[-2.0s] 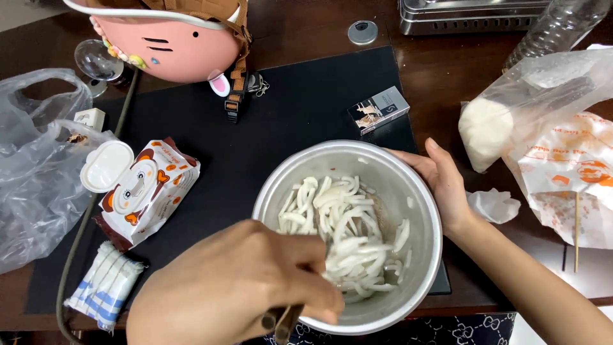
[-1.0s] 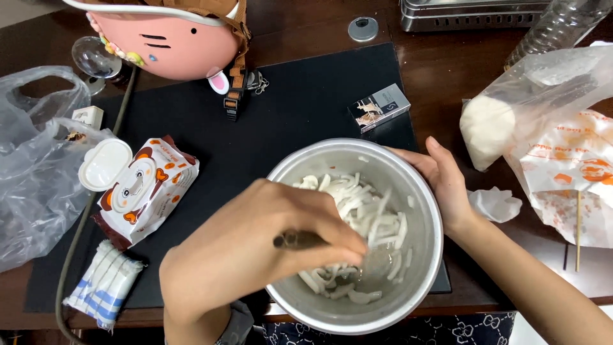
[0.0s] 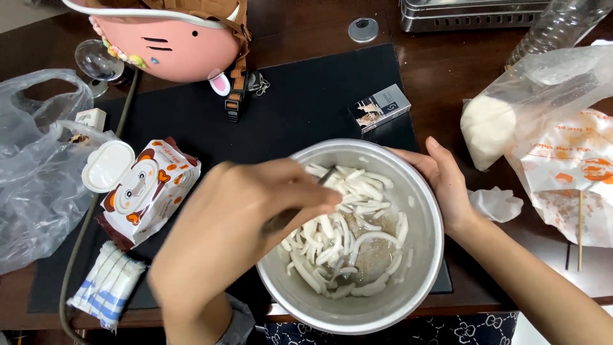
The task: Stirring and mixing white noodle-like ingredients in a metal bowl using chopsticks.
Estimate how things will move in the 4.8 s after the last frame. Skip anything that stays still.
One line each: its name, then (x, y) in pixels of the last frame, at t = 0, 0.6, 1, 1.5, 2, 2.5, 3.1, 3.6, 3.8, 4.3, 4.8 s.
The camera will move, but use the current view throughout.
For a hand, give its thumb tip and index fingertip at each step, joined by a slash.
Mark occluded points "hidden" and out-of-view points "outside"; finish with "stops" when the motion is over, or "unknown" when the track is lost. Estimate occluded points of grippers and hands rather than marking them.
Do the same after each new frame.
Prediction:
pair of dark chopsticks: (295, 206) (292, 237) (295, 256) (338, 243) (284, 217) (305, 218) (310, 294) (301, 204) (278, 203) (297, 231) (313, 314)
white noodle-like strips: (343, 230) (359, 243) (367, 239) (366, 228) (344, 232) (346, 242) (349, 232) (345, 228) (347, 228) (354, 230) (342, 235)
left hand: (329, 213)/(333, 204) (342, 260)/(349, 254) (342, 275)/(357, 265) (387, 267)/(389, 263) (321, 216)/(328, 208) (341, 227)/(353, 234) (353, 325)/(352, 330) (342, 212)/(355, 214) (307, 205)/(329, 209) (341, 237)/(351, 248) outside

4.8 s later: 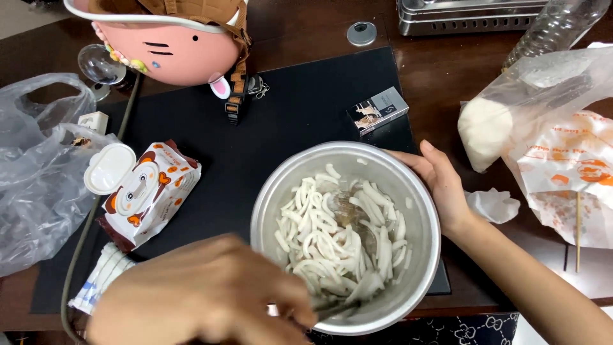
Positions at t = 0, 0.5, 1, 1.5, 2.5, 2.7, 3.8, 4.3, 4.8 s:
pair of dark chopsticks: (311, 316) (334, 220) (289, 187) (304, 243) (309, 186) (285, 195) (337, 256) (271, 190) (293, 170)
white noodle-like strips: (340, 238) (350, 245) (338, 232) (353, 236) (338, 237) (337, 234) (357, 208) (327, 229) (326, 234)
left hand: outside (372, 245)/(379, 240) (329, 198)/(332, 198) (351, 263)/(359, 263) (356, 209)/(353, 200) (338, 206)/(339, 194) (392, 283)/(410, 281) (300, 176)/(320, 175) (329, 164)/(337, 160)

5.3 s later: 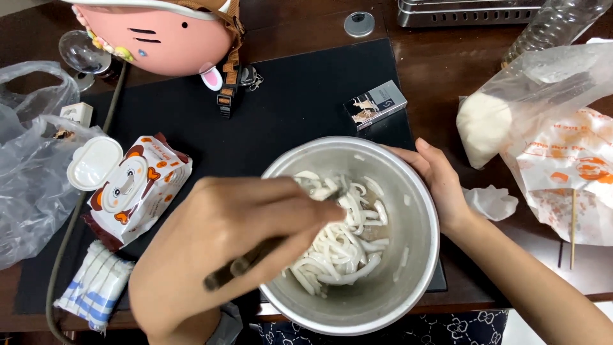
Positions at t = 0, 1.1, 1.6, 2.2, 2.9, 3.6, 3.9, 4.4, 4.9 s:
pair of dark chopsticks: (268, 244) (306, 175) (345, 233) (310, 244) (303, 190) (285, 260) (276, 308) (313, 216) (257, 196)
white noodle-like strips: (337, 235) (341, 225) (366, 208) (354, 216) (346, 219) (359, 228) (358, 232) (360, 230) (349, 223)
left hand: (320, 225)/(331, 223) (345, 190)/(351, 181) (394, 280)/(406, 273) (306, 250)/(320, 257) (356, 201)/(362, 194) (298, 251)/(326, 275) (289, 343)/outside (346, 233)/(355, 229) (298, 198)/(312, 195)

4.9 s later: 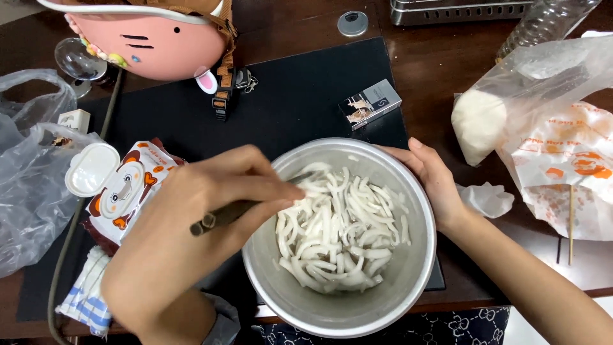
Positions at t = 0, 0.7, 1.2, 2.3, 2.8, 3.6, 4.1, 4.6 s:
pair of dark chopsticks: (247, 203) (341, 209) (265, 294) (305, 303) (350, 215) (260, 208) (310, 225) (281, 327)
white noodle-like strips: (340, 228) (360, 249) (347, 241) (352, 235) (376, 261) (339, 248) (353, 245) (341, 248)
left hand: (288, 204)/(303, 200) (389, 236)/(406, 233) (271, 287)/(328, 296) (358, 287)/(310, 304) (397, 189)/(405, 224) (279, 152)/(315, 192) (352, 199)/(310, 239) outside

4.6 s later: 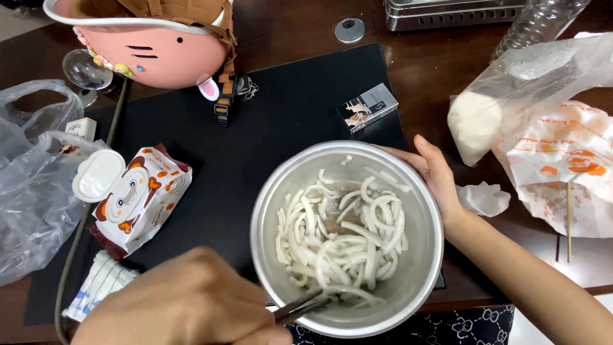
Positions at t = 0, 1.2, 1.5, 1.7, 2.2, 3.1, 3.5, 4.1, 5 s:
metal bowl: (347, 239) (350, 238) (349, 238) (348, 239) (349, 238) (347, 240) (349, 239) (346, 246) (349, 209)
pair of dark chopsticks: (285, 312) (313, 186) (306, 250) (266, 303) (332, 205) (345, 292) (283, 200) (286, 243) (246, 238)
white noodle-like strips: (341, 238) (350, 230) (354, 225) (339, 233) (352, 240) (336, 220) (337, 241) (346, 257) (339, 219)
left hand: (298, 334)/(233, 334) (353, 155)/(314, 202) (359, 232)/(305, 269) (331, 293)/(259, 311) (380, 182)/(355, 229) (391, 286)/(337, 310) (308, 167)/(279, 220) (333, 236)/(325, 240) (287, 233)/(308, 233)
right hand: (412, 139)/(360, 150) (412, 138)/(360, 151) (412, 138)/(360, 151) (411, 138)/(359, 150) (412, 137)/(358, 150) (410, 140)/(360, 151) (409, 140)/(360, 150) (399, 144)/(355, 157) (443, 123)/(389, 138)

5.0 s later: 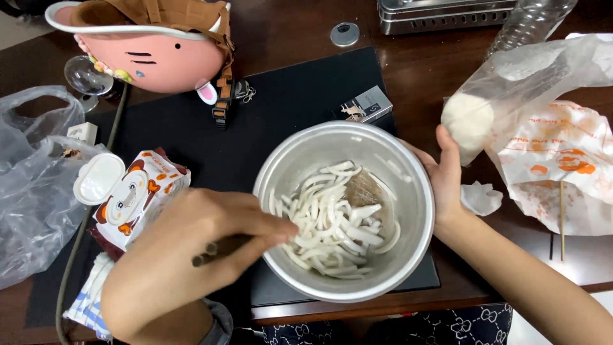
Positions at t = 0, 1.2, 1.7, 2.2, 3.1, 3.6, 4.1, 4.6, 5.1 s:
metal bowl: (344, 212) (338, 227) (339, 260) (340, 293) (267, 247) (245, 285) (264, 241) (216, 287) (224, 276)
pair of dark chopsticks: (239, 241) (229, 283) outside outside outside outside outside (144, 321) (117, 339)
white noodle-like strips: (330, 222) (335, 235) (337, 268) (339, 301) (275, 261) (248, 300) (266, 258) (228, 297) (235, 287)
left hand: (280, 237)/(300, 236) (228, 304)/(238, 303) outside outside/(308, 340) (224, 342)/(226, 333) (189, 323)/outside outside (170, 292)/(169, 303) (145, 300)/(142, 302)
right hand: (435, 127)/(383, 141) (442, 177)/(393, 174) unknown

